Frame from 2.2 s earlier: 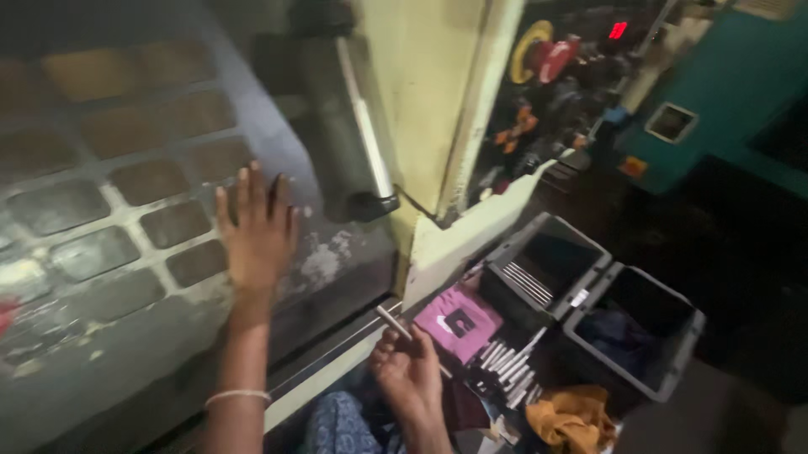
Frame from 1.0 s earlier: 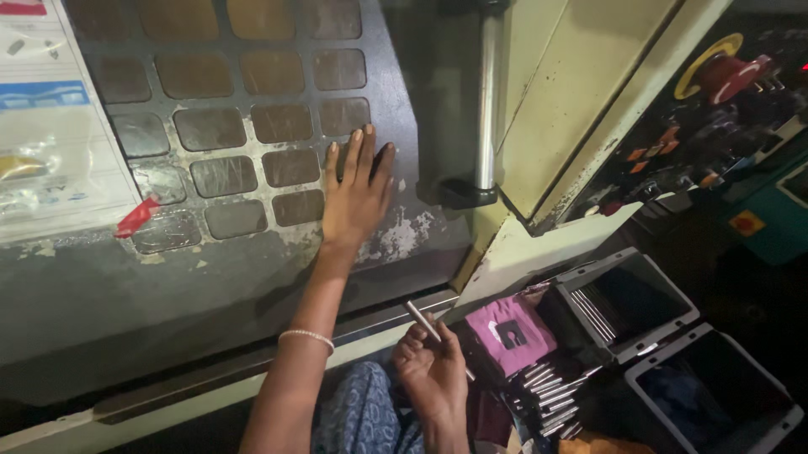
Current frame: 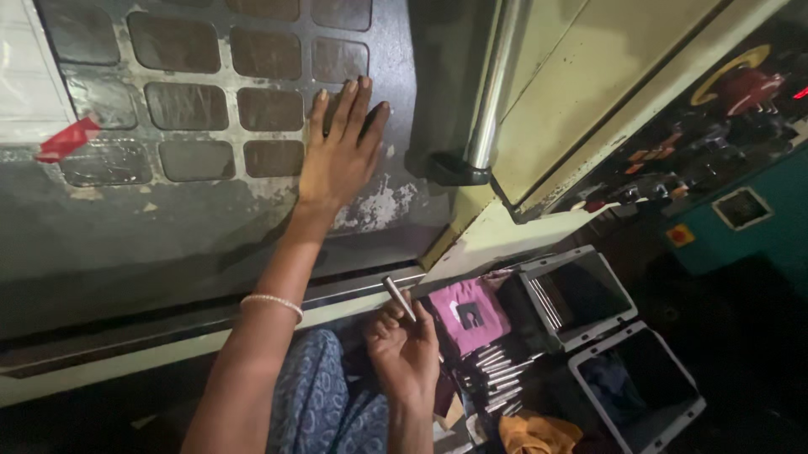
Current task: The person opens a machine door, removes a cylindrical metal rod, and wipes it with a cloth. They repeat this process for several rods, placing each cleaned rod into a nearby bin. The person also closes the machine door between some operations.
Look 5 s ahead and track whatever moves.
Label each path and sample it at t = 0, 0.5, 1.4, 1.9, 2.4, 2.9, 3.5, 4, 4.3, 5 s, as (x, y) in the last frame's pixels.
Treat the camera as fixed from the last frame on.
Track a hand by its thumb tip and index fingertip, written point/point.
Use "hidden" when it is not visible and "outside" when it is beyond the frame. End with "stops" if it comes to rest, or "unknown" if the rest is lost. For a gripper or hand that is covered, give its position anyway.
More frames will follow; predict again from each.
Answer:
left hand: (382, 145)/(384, 104) (384, 150)/(386, 111) (383, 146)/(389, 109) (378, 147)/(390, 109) (380, 154)/(392, 116) (383, 157)/(390, 116) (397, 201)/(401, 119) (395, 183)/(402, 122) (390, 178)/(403, 123) (403, 179)/(404, 123)

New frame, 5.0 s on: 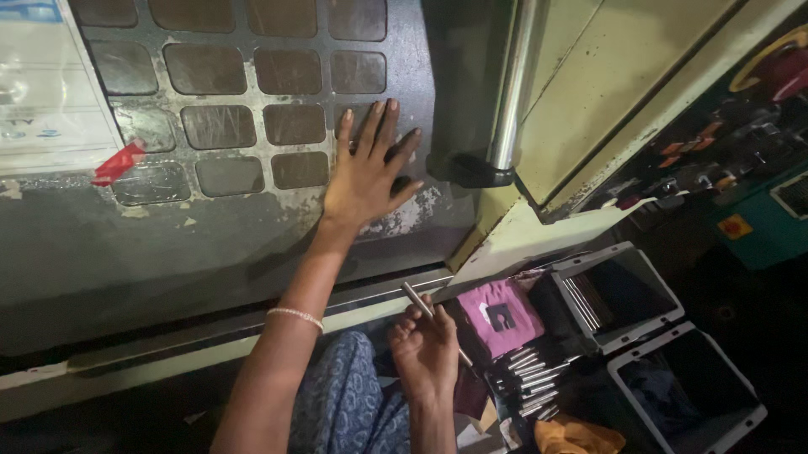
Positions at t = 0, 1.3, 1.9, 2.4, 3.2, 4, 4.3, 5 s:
cylindrical metal rod: (436, 323) (433, 323) (435, 326) (439, 325) (441, 325) (456, 331) (495, 294) (520, 311)
left hand: (421, 185)/(418, 130) (403, 181)/(417, 134) (413, 181)/(421, 132) (414, 180)/(421, 129) (417, 183)/(424, 131) (433, 183)/(430, 129) (433, 212)/(450, 174) (515, 165)/(479, 112)
right hand: (443, 311)/(427, 300) (440, 309)/(424, 300) (441, 312)/(427, 302) (446, 312)/(431, 301) (447, 313)/(432, 305) (464, 322)/(448, 312) (505, 283)/(489, 266) (536, 293)/(507, 276)

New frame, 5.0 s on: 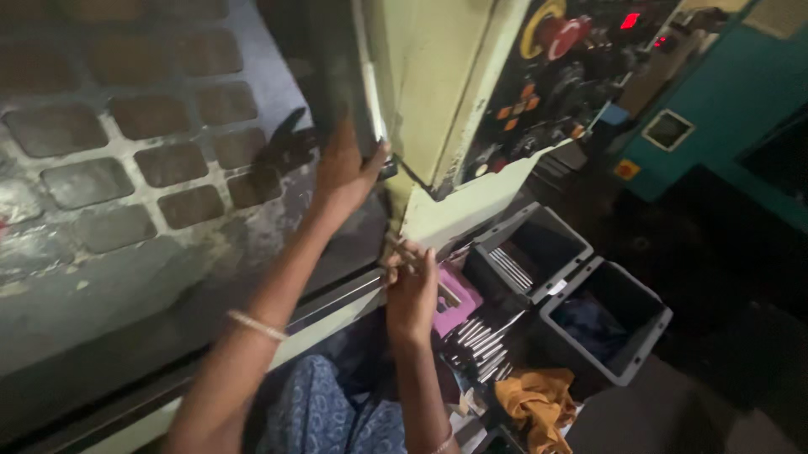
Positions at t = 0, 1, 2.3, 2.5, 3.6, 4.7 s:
cylindrical metal rod: (424, 274) (424, 313) (439, 319) (439, 319) (431, 319) (426, 317)
left hand: (386, 150)/(345, 113) (395, 130)/(377, 113) (397, 130)/(377, 112) (398, 130)/(377, 111) (399, 131)/(379, 114) (401, 132)/(383, 117)
right hand: (433, 254)/(407, 247) (437, 294)/(406, 279) (457, 306)/(423, 286) (456, 306)/(422, 286) (436, 304)/(412, 286) (433, 304)/(405, 286)

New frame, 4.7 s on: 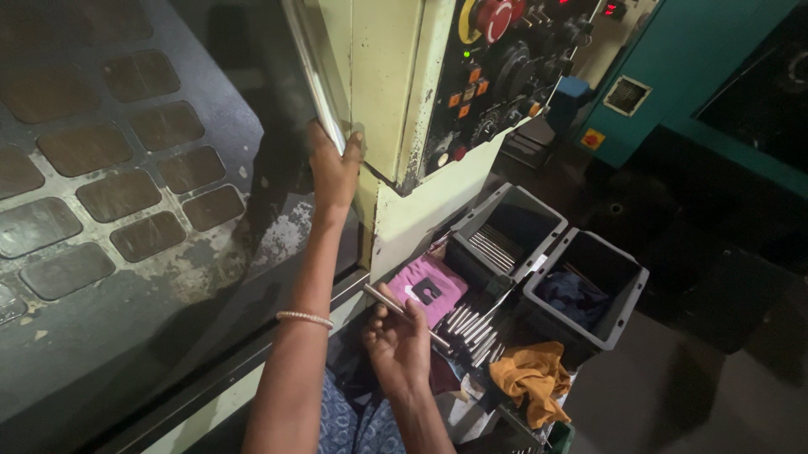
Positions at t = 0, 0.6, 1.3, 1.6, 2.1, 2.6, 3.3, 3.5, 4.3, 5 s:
right hand: (410, 301)/(381, 287) (409, 301)/(392, 296) (402, 301)/(392, 306) (401, 296)/(393, 298) (415, 294)/(403, 297) (402, 308)/(397, 310) (391, 310)/(386, 304) (390, 309)/(385, 307) (388, 306)/(381, 301) (391, 306)/(381, 299)

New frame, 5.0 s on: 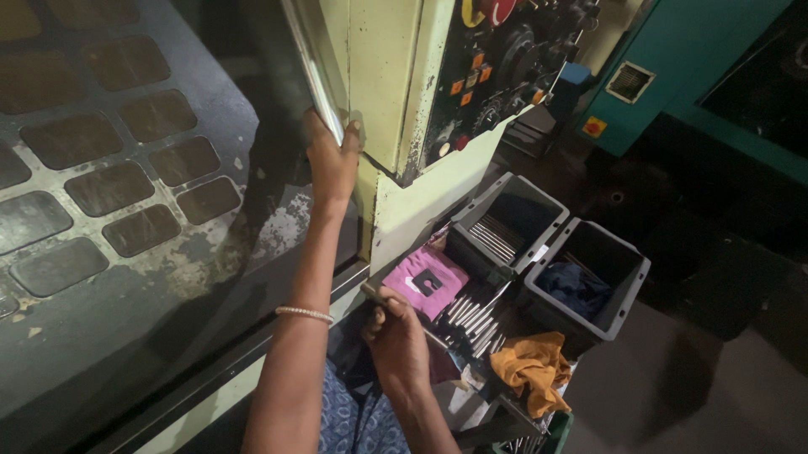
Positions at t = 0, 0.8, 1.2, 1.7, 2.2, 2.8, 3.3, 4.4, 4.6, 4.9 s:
sliding machine door with grid window: (69, 203) (69, 203) (69, 203) (69, 203) (64, 205) (66, 219) outside outside outside outside
cylindrical metal rod: (404, 317) (404, 317) (405, 317) (404, 315) (410, 319) (418, 291) (355, 281) (51, 217) (57, 248) (68, 233)
cylindrical metal rod: hidden hidden hidden hidden hidden hidden hidden (42, 226) (79, 214) (99, 205)
left hand: (353, 124)/(328, 108) (352, 124)/(329, 110) (352, 124)/(327, 107) (351, 123)/(322, 103) (347, 121)/(320, 102) (292, 159)/(262, 139) (131, 233)/(113, 218) outside outside outside
right hand: (395, 302)/(385, 294) (397, 301)/(385, 296) (397, 299)/(387, 299) (394, 297)/(384, 296) (400, 299)/(390, 297) (410, 283)/(394, 276) (358, 273)/(335, 265) (33, 197)/(28, 218) (78, 178)/(74, 199) (110, 159)/(89, 175)

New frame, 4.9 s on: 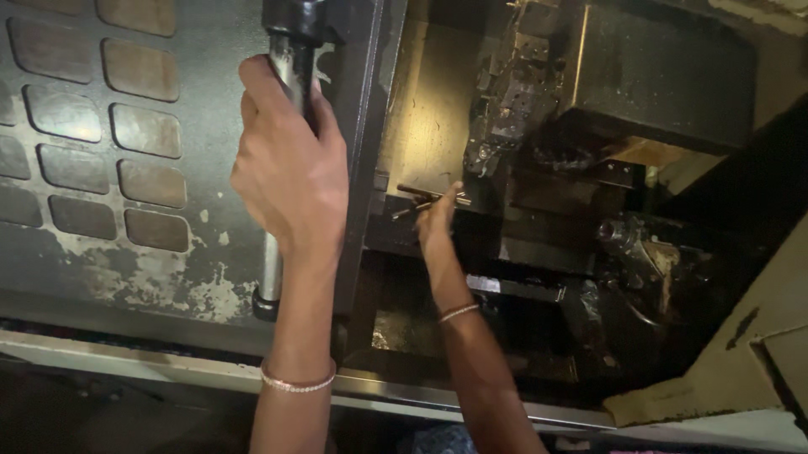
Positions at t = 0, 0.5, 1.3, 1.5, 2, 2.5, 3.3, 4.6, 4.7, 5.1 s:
sliding machine door with grid window: (114, 175) (112, 175) (108, 175) (108, 175) (104, 170) (103, 172) (116, 174) (395, 215) (418, 218) (464, 231)
cylindrical metal rod: (412, 211) (397, 211) (400, 190) (399, 190) (397, 188) (391, 190) (419, 209) hidden hidden hidden
cylindrical metal rod: (432, 194) (408, 194) (434, 194) (432, 195) (428, 194) (421, 188) (412, 346) (685, 440) outside outside
left hand: (313, 87)/(264, 76) (313, 90)/(263, 74) (303, 84)/(249, 73) (303, 80)/(248, 70) (304, 83)/(250, 63) (293, 83)/(240, 67) (300, 238)/(290, 210) (655, 294)/(631, 264) (685, 301)/(656, 267) (772, 319)/(743, 287)
right hand: (469, 170)/(442, 168) (427, 165)/(411, 168) (412, 178)/(419, 180) (410, 179)/(417, 181) (409, 176)/(414, 179) (408, 161)/(402, 170) (418, 309)/(417, 312) (654, 419)/(657, 409) (717, 443)/(731, 432) outside

